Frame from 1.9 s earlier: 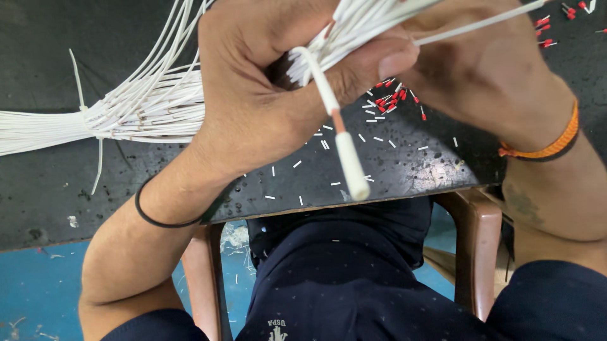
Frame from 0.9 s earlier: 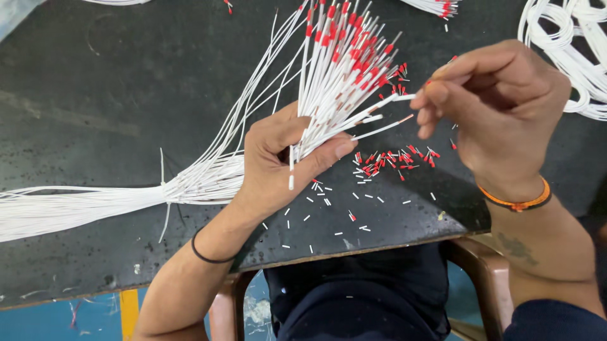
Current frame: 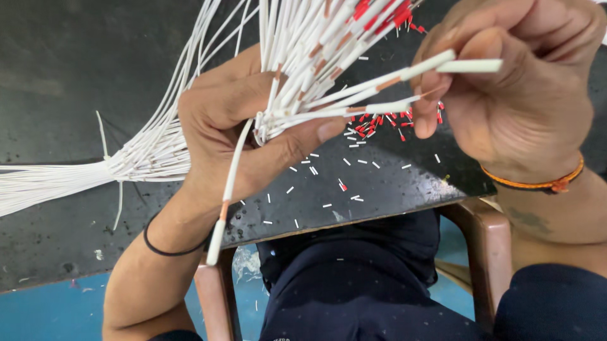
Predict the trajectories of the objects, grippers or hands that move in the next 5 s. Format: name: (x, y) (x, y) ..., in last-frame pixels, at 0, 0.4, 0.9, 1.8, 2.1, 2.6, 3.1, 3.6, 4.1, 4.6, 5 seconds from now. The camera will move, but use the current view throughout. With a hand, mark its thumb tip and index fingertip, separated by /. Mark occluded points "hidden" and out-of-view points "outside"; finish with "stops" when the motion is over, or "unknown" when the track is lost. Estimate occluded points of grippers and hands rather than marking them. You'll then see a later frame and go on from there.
bundle of white wires with stripped and red-capped ends: (299, 71) (300, 81) (301, 84) (308, 84) (328, 86) (319, 85) (317, 81) (354, 95) (353, 90) (355, 91) (339, 85)
red wire ferrule: (460, 65) (453, 83) (463, 91) (433, 111) (433, 111) (433, 96) (447, 78) hidden hidden hidden hidden
left hand: (334, 130)/(330, 93) (333, 135)/(325, 106) (328, 130)/(327, 97) (341, 130)/(324, 117) (345, 136)/(332, 119) (348, 129)/(330, 119) (347, 123)/(331, 114) (356, 161)/(338, 138) (359, 148)/(350, 122) (358, 156)/(352, 125) (356, 143)/(335, 124)
right hand: (503, 48)/(455, 70) (490, 54)/(460, 86) (497, 68)/(463, 79) (444, 125)/(455, 110) (423, 119)/(441, 96) (391, 122)/(415, 82) (390, 97)/(396, 88) (411, 114)/(415, 85) (392, 129)/(414, 104) (401, 125)/(407, 96) (403, 116)/(416, 102)

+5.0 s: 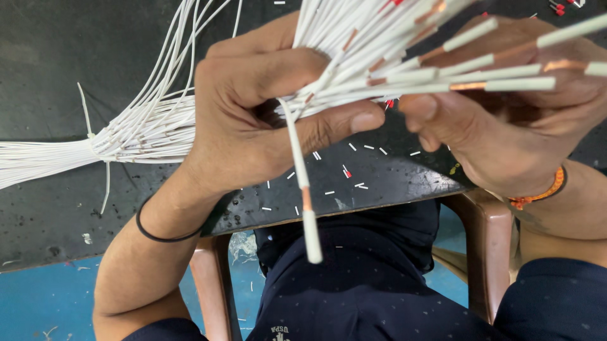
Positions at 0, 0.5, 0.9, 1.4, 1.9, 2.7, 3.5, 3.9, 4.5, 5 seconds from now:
bundle of white wires with stripped and red-capped ends: (351, 57) (353, 58) (311, 45) (333, 46) outside (328, 41) (339, 60) (340, 62) (346, 62) (347, 61)
red wire ferrule: hidden hidden hidden hidden hidden (456, 30) (447, 77) (459, 83) (438, 95) (427, 101)
left hand: (367, 126)/(344, 102) (367, 117)/(345, 97) (352, 86)/(334, 65) (358, 95)/(331, 88) (337, 87)/(342, 47) (354, 112)/(339, 89) (345, 127)/(334, 106) (344, 127)/(337, 102) (354, 127)/(336, 106) (365, 120)/(338, 103)
right hand: (420, 96)/(435, 80) (471, 93)/(486, 62) (379, 105)/(368, 81) (356, 74)/(342, 53) (367, 68)/(391, 53) (492, 44)/(463, 23) (488, 47)/(456, 41) (473, 61)/(450, 66) (445, 100)/(446, 79) (429, 108)/(439, 88)

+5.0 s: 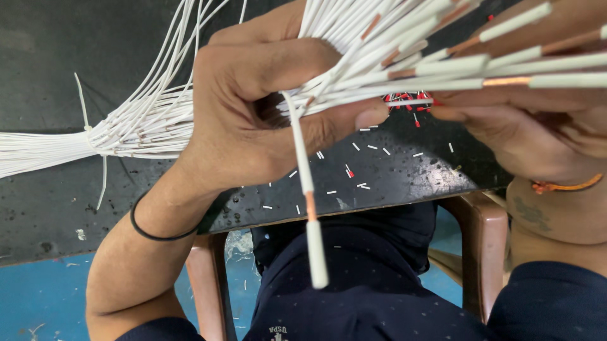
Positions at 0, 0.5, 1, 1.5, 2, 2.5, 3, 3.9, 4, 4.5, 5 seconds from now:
bundle of white wires with stripped and red-capped ends: (360, 57) (379, 54) (368, 52) (346, 45) (378, 68) (382, 68) (369, 55) (341, 55) (347, 54) stops
red wire ferrule: (435, 101) (439, 92) (443, 80) (489, 43) hidden hidden hidden hidden hidden hidden hidden
left hand: (376, 119)/(349, 100) (378, 121)/(361, 103) (374, 110)/(352, 102) (363, 112)/(353, 88) (381, 131)/(367, 106) (380, 126)/(376, 95) (381, 115)/(377, 90) (362, 84)/(354, 67) (363, 89)/(356, 69) (376, 91)/(365, 66) (373, 99)/(368, 81)
right hand: (437, 109)/(449, 88) (445, 93)/(462, 54) (420, 99)/(443, 44) (443, 66)/(467, 49) (429, 88)/(459, 45) (411, 132)/(445, 88) (458, 79)/(482, 39) (351, 95)/(336, 63) (337, 96)/(332, 66) (338, 116)/(318, 89) (535, 67)/(503, 69)

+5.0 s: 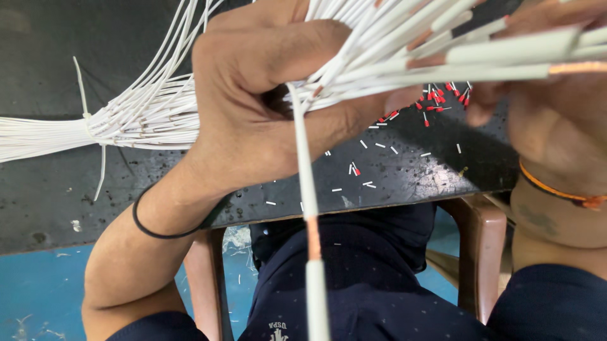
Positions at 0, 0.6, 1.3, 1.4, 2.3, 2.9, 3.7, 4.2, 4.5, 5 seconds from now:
bundle of white wires with stripped and red-capped ends: (370, 52) (367, 63) (372, 71) (372, 71) (375, 67) (386, 68) (399, 67) (395, 60) (397, 63) (389, 59)
red wire ferrule: hidden (541, 41) (512, 93) (515, 92) hidden hidden hidden (473, 94) (477, 99) hidden
left hand: (391, 97)/(387, 79) (362, 120)/(375, 81) (374, 132)/(377, 77) (370, 133)/(374, 79) (364, 121)/(365, 83) (376, 119)/(374, 92) (392, 122)/(382, 106) (385, 108)/(373, 99) (390, 107)/(373, 98) (396, 134)/(381, 114)
right hand: (552, 71)/(518, 73) (534, 74)/(505, 73) (489, 101)/(484, 77) (483, 105)/(481, 79) (468, 126)/(483, 87) (455, 128)/(479, 79) (434, 133)/(462, 80) (424, 121)/(454, 74) (434, 100)/(449, 59) (494, 80)/(480, 65)

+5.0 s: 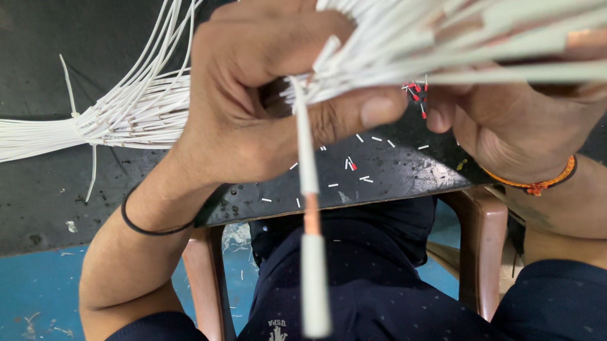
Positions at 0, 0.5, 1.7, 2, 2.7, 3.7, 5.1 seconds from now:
bundle of white wires with stripped and red-capped ends: (379, 47) (366, 50) (381, 61) (367, 43) (391, 64) (379, 46) (325, 33)
left hand: (389, 126)/(373, 105) (374, 121)/(373, 96) (388, 131)/(390, 96) (387, 110)/(371, 77) (395, 133)/(380, 94) (395, 118)/(381, 74) (385, 71)/(367, 61)
right hand: (491, 68)/(477, 53) (459, 87)/(466, 68) (449, 66)/(477, 25) (435, 122)/(446, 80) (432, 110)/(437, 93) (494, 65)/(468, 61) (580, 65)/(549, 47)

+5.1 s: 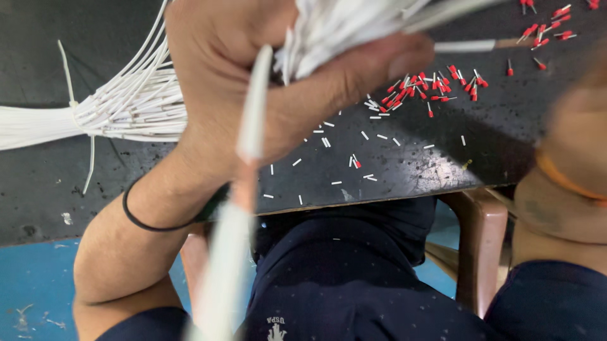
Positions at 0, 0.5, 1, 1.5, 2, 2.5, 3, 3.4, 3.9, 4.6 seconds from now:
bundle of white wires with stripped and red-capped ends: (337, 24) (345, 29) (359, 24) outside outside (329, 17) (343, 24) (339, 28) (339, 30) (361, 39)
red wire ferrule: hidden hidden hidden hidden (512, 20) (513, 46) (515, 68) (513, 80) (511, 92) hidden
left hand: (398, 66)/(379, 54) (407, 60)/(390, 42) (417, 66)/(413, 28) (366, 61)/(375, 6) (378, 77)/outside (383, 83)/(374, 40) (387, 92)/(363, 60) (377, 92)/(362, 47) (374, 98)/(365, 41) (395, 93)/(376, 53)
right hand: (594, 66)/(561, 47) (352, 119)/(360, 117) (338, 113)/(329, 86) (411, 61)/(419, 33) (533, 54)/(532, 15) (576, 29)/(512, 36) (578, 83)/(475, 84) (590, 81)/(485, 92) (579, 71)/(499, 84) (490, 85)/(462, 57)

